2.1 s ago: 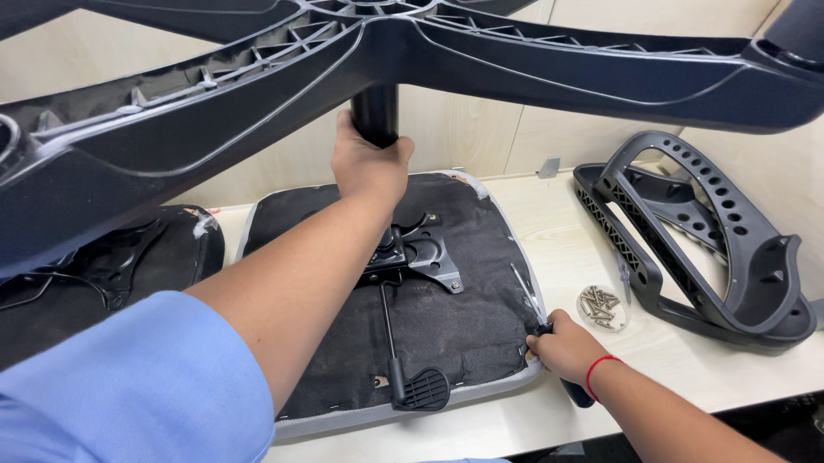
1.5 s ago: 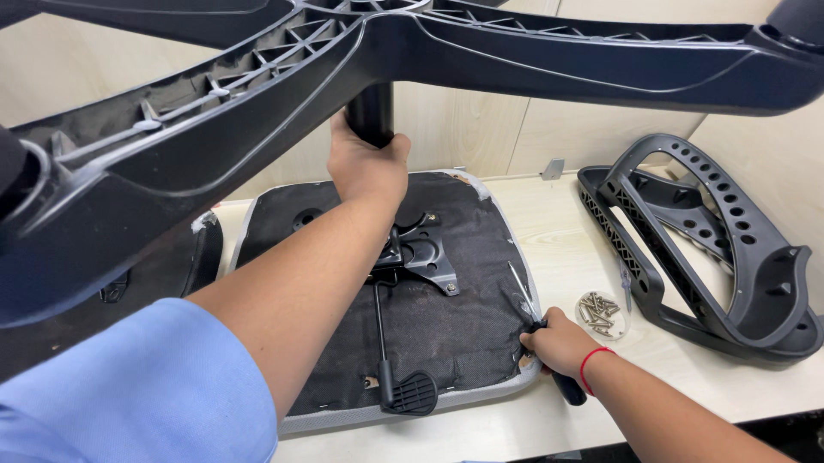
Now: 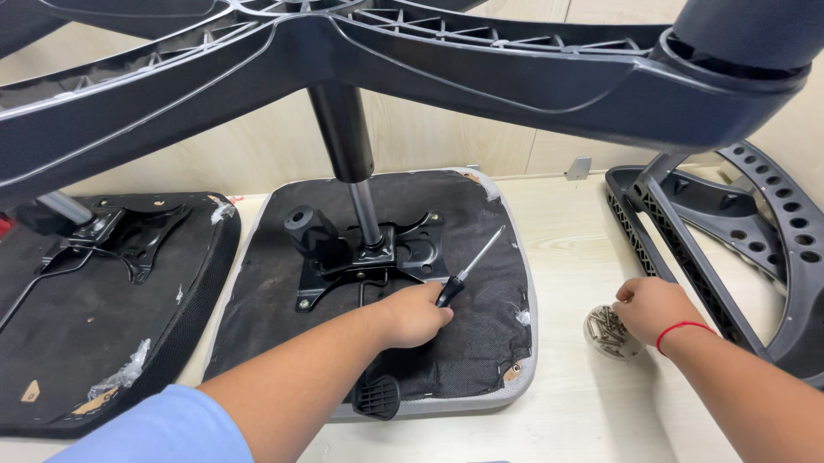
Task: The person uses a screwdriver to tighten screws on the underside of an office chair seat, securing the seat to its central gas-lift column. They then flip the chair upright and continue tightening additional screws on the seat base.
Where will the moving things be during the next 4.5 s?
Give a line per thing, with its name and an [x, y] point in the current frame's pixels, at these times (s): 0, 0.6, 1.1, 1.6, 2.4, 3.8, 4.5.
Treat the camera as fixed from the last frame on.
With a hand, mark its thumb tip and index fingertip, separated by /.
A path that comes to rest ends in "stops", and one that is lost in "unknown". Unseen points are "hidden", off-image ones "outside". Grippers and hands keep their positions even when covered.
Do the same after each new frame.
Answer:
black-handled screwdriver: [463, 274] [452, 282] [457, 281] [458, 282] [456, 285] [459, 285] [461, 291]
small metal screw: hidden hidden [537, 327] [523, 361] [516, 366] hidden [520, 364]
left hand: [452, 313]/[448, 304] [439, 322]/[439, 316] [442, 323]/[441, 318] [441, 325]/[440, 319] [440, 326]/[440, 320] [442, 328]/[443, 322] [447, 329]/[440, 317]
right hand: [618, 305]/[620, 302] [617, 318]/[620, 323] [551, 316]/[550, 323] [531, 354]/[524, 358] [522, 371]/[529, 373] [511, 361]/[533, 370] [518, 377]/[547, 375]

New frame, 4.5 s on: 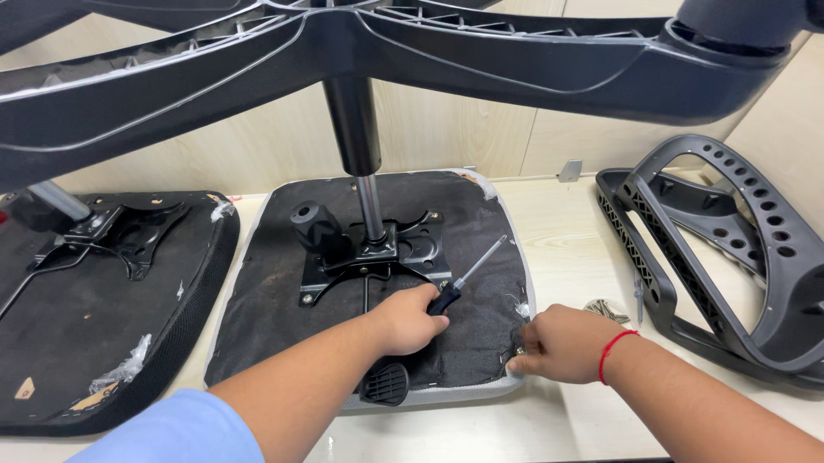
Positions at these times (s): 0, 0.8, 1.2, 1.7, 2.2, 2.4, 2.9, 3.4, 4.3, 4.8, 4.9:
black-handled screwdriver: [460, 283] [500, 284] [557, 252] [547, 267] [545, 274] [543, 278] [539, 278] [544, 277] [548, 290] [554, 298] [553, 297]
left hand: [447, 320]/[439, 309] [494, 248]/[529, 280] [499, 262]/[526, 285] [523, 359]/[527, 340] [521, 354]/[523, 346] [520, 353]/[522, 347] [521, 357]/[518, 348] [525, 358]/[519, 351] [520, 356]/[519, 352] [515, 363]/[521, 351] [515, 366]/[520, 348]
right hand: [517, 364]/[544, 361] [541, 294]/[476, 238] [552, 268]/[523, 184] [542, 278]/[542, 195] [539, 284]/[541, 207] [538, 287]/[538, 214] [534, 291]/[534, 218] [535, 296]/[544, 226] [566, 264]/[560, 246] [557, 274]/[578, 265] [568, 276]/[586, 273]

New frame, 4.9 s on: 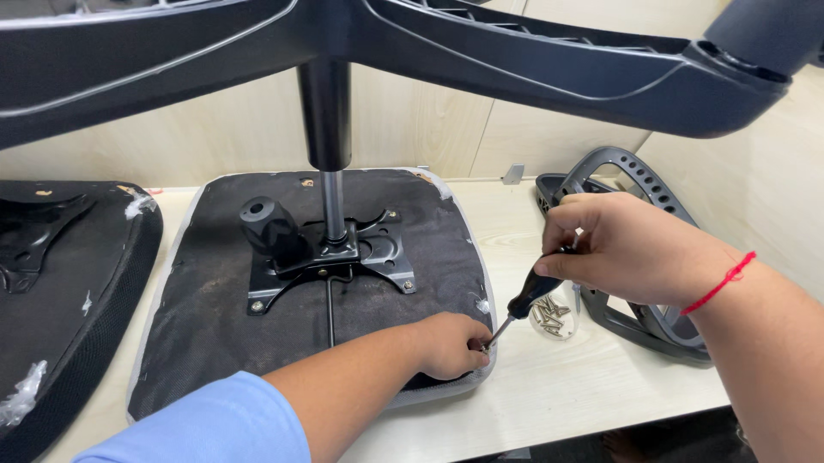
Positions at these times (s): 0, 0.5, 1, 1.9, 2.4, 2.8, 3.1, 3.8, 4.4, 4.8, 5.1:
small metal screw: [485, 347] [491, 350] [487, 354] [493, 353] [521, 357] stops
left hand: [484, 363]/[487, 346] [490, 369]/[494, 345] [485, 368]/[490, 351] [487, 360]/[490, 351] [463, 394]/[483, 366] [456, 406]/[487, 364] stops
right hand: [543, 273]/[558, 270] [540, 259]/[556, 266] [549, 265]/[542, 250] [567, 285]/[558, 272] [552, 287]/[552, 281] [541, 275]/[547, 271] [548, 281]/[542, 268] [546, 286]/[542, 275] [532, 281]/[552, 279] [530, 284]/[548, 284] [533, 286]/[546, 285]

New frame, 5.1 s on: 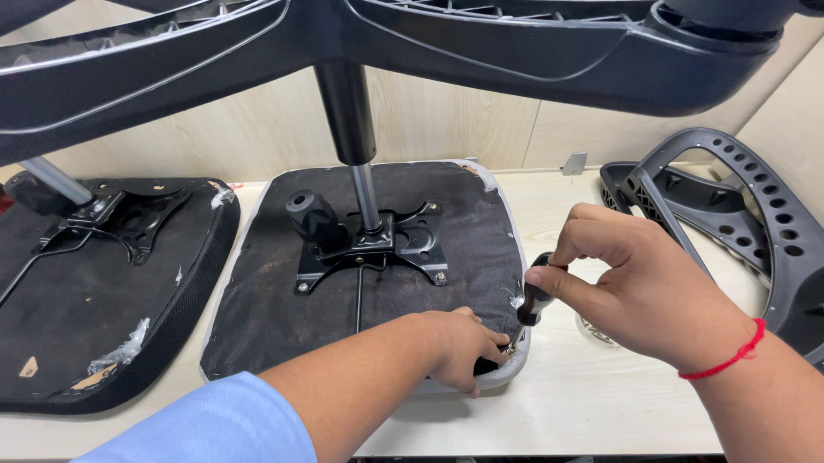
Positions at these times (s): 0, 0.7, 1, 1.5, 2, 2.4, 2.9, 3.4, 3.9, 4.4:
left hand: [473, 399]/[506, 361] [471, 397]/[507, 361] [478, 393]/[506, 359] [550, 317]/[536, 281] [550, 331]/[540, 288] [555, 326]/[549, 276] [553, 327]/[555, 270] [551, 324]/[559, 267] [546, 322]/[558, 266] [541, 323]/[553, 272]
right hand: [540, 281]/[558, 280] [542, 280]/[556, 274] [548, 274]/[545, 268] [520, 265]/[564, 260] [531, 285]/[552, 266] [555, 283]/[542, 265] [559, 289]/[539, 272] [569, 285]/[549, 271] [578, 288]/[549, 274] [580, 289]/[549, 271]

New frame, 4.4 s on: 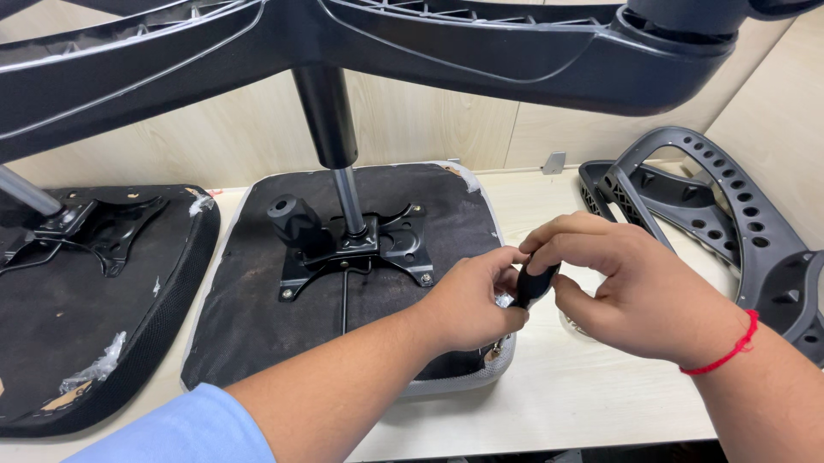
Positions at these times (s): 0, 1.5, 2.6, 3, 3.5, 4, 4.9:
left hand: [524, 322]/[535, 272] [535, 326]/[538, 280] [528, 319]/[533, 262] [533, 325]/[537, 267] [536, 326]/[542, 264] [540, 326]/[540, 268] [534, 319]/[541, 256]
right hand: [559, 287]/[529, 271] [529, 288]/[526, 260] [528, 284]/[519, 260] [519, 287]/[526, 262] [518, 288]/[522, 267] [521, 288]/[525, 259] [533, 283]/[524, 260]

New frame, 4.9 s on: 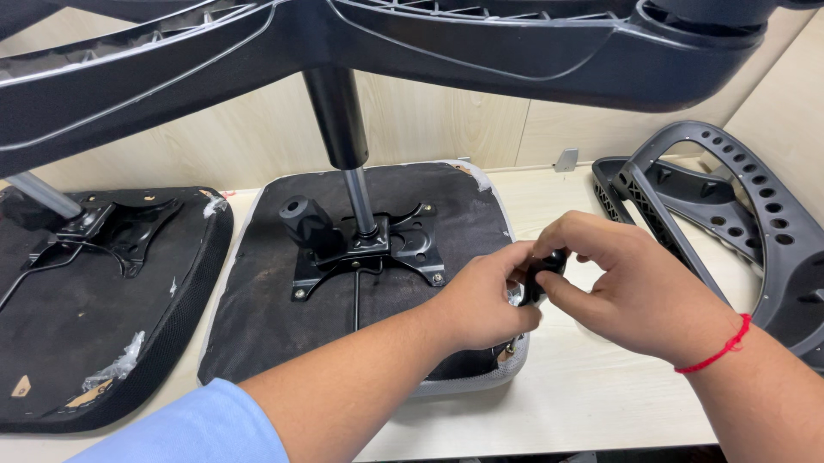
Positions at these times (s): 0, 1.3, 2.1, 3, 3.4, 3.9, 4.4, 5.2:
left hand: [546, 320]/[553, 255] [550, 316]/[549, 259] [561, 319]/[550, 260] [546, 314]/[534, 270] [550, 318]/[543, 279] [554, 317]/[542, 277] [558, 321]/[548, 271] [549, 317]/[547, 269]
right hand: [545, 283]/[536, 260] [548, 282]/[532, 257] [543, 287]/[539, 262] [581, 280]/[528, 262] [540, 287]/[558, 271] [543, 283]/[544, 262] [548, 285]/[550, 267] [559, 284]/[542, 262]

